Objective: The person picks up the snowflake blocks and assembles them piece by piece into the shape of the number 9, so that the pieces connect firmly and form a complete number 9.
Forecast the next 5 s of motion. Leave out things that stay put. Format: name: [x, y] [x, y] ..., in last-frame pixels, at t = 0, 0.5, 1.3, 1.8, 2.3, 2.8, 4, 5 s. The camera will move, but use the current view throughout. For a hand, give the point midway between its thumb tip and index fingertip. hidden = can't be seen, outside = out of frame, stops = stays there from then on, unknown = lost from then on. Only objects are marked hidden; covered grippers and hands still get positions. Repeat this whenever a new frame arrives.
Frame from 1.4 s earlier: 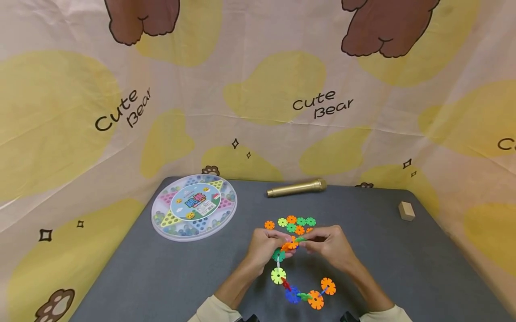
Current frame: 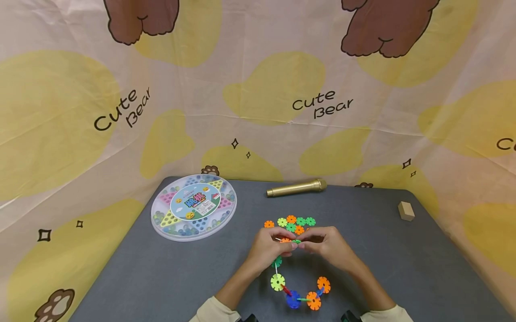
multicolored snowflake block chain: [277, 282] [274, 277] [273, 276] [273, 277] [274, 278] [277, 281] [280, 284] [293, 296]
green snowflake block: [297, 241] [289, 237] [288, 236] [288, 238] [290, 240] [293, 241] [294, 242] [292, 248]
dark blue snowflake block: hidden hidden [318, 243] [319, 241] [307, 239] [303, 240] [301, 243] [300, 244]
left hand: [295, 242] [288, 238] [286, 237] [286, 239] [288, 241] [290, 242] [292, 245] [294, 239]
right hand: [295, 244] [307, 237] [314, 244] [318, 243] [305, 239] [300, 238] stops

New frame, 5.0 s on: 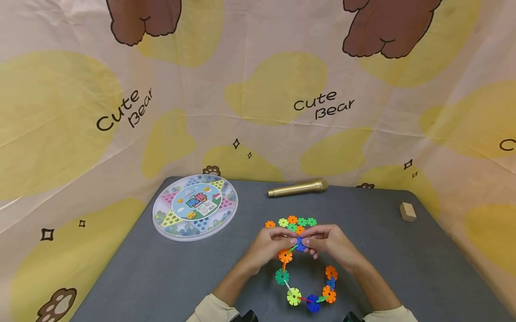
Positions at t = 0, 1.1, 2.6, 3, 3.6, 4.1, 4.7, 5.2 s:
green snowflake block: [293, 249] [283, 246] [285, 249] [285, 248] [285, 247] [283, 247] [284, 253] [281, 256]
dark blue snowflake block: [301, 244] [290, 241] [293, 244] [293, 243] [293, 242] [291, 242] [292, 246] [294, 248]
green snowflake block: [312, 244] [312, 244] [304, 241] [302, 241] [301, 239] [298, 240] stops

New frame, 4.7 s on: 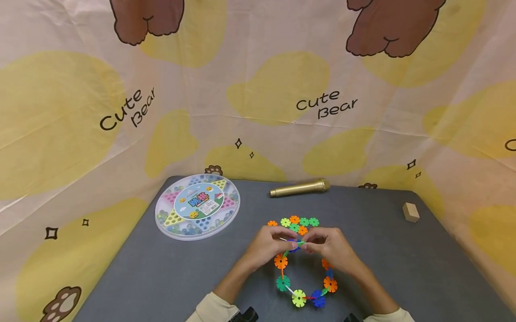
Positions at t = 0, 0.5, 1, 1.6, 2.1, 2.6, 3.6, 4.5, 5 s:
light blue snowflake block: hidden hidden hidden [325, 233] [325, 233] [326, 237] [307, 236] [305, 241] [303, 244]
right hand: [298, 247] [299, 247] [314, 235] [327, 231] [322, 234] [324, 236] [305, 235] [302, 239] [302, 241]

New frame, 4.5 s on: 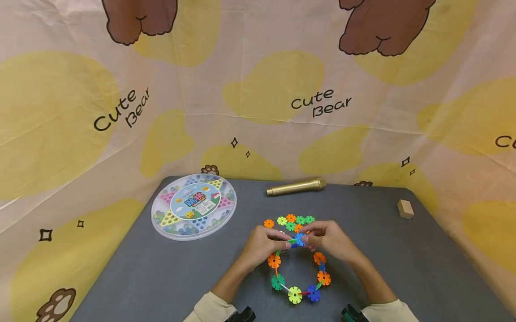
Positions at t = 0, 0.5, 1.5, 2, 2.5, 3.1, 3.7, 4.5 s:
multicolored snowflake block chain: [295, 295] [293, 297] [294, 297] [302, 301] stops
green snowflake block: [277, 253] [277, 254] [277, 255] [281, 259] [278, 266] stops
green snowflake block: [293, 241] [293, 243] [293, 243] [292, 246] [287, 252] stops

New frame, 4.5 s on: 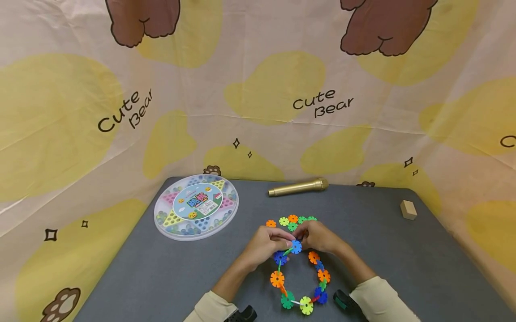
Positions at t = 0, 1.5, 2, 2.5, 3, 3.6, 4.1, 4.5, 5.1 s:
multicolored snowflake block chain: [306, 305] [311, 297] [311, 297] [309, 295] [313, 293] [314, 290] [316, 288] stops
light blue snowflake block: [296, 247] [292, 242] [293, 241] [291, 240] [290, 244] [289, 245] [286, 243] [288, 245] [288, 247]

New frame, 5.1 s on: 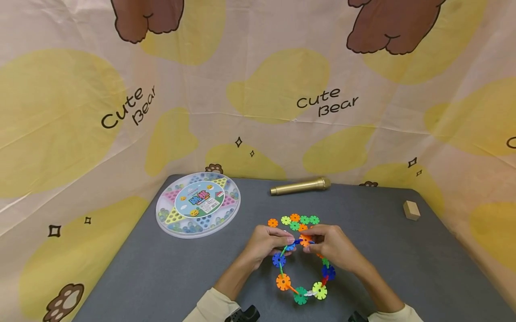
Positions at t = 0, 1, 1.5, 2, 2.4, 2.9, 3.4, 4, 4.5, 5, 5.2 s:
multicolored snowflake block chain: [320, 291] [284, 283] [281, 284] [280, 285] [282, 286] [282, 287] stops
light blue snowflake block: [290, 247] [289, 231] [287, 232] [288, 233] [289, 234] stops
green snowflake block: [314, 220] [314, 220] [314, 220] [314, 220] [314, 220] [314, 220] [317, 219] [311, 227] [305, 233] [303, 232] [301, 232]
right hand: [298, 243] [295, 244] [299, 236] [314, 218] [313, 214] [312, 219] [314, 219] [308, 230] [302, 236] stops

